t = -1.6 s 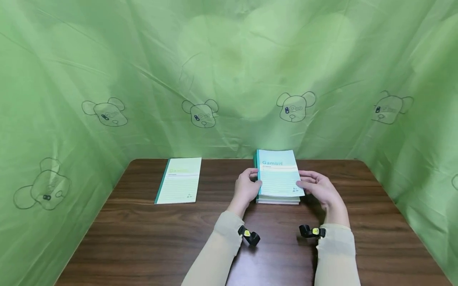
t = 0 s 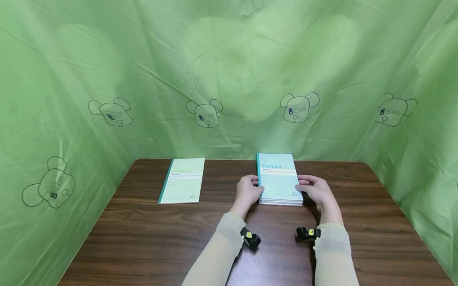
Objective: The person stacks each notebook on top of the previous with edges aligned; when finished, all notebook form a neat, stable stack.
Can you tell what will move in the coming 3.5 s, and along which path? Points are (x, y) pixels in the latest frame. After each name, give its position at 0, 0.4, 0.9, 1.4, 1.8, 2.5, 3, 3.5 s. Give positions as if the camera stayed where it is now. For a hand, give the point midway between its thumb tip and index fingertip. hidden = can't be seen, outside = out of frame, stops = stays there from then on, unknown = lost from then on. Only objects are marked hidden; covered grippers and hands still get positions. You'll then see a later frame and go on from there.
left hand: (260, 184) (258, 179) (250, 168) (211, 168) (175, 173) (156, 181) (165, 181) (170, 182)
right hand: (297, 183) (296, 174) (275, 169) (236, 177) (208, 183) (197, 182) (196, 183) (205, 183)

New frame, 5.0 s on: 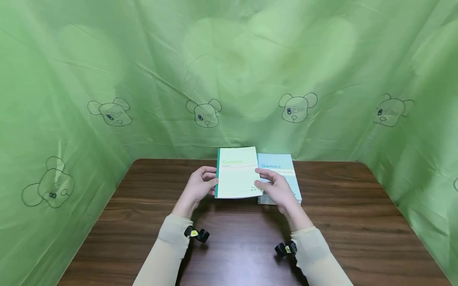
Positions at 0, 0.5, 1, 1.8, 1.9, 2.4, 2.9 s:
light green notebook: (238, 172) (260, 166) (270, 165) (278, 171) (278, 172) stops
left hand: (215, 176) (238, 170) (248, 168) (257, 176) (258, 177) (259, 182) (259, 183)
right hand: (254, 177) (278, 171) (289, 171) (295, 175) (295, 176) (296, 179) (296, 183)

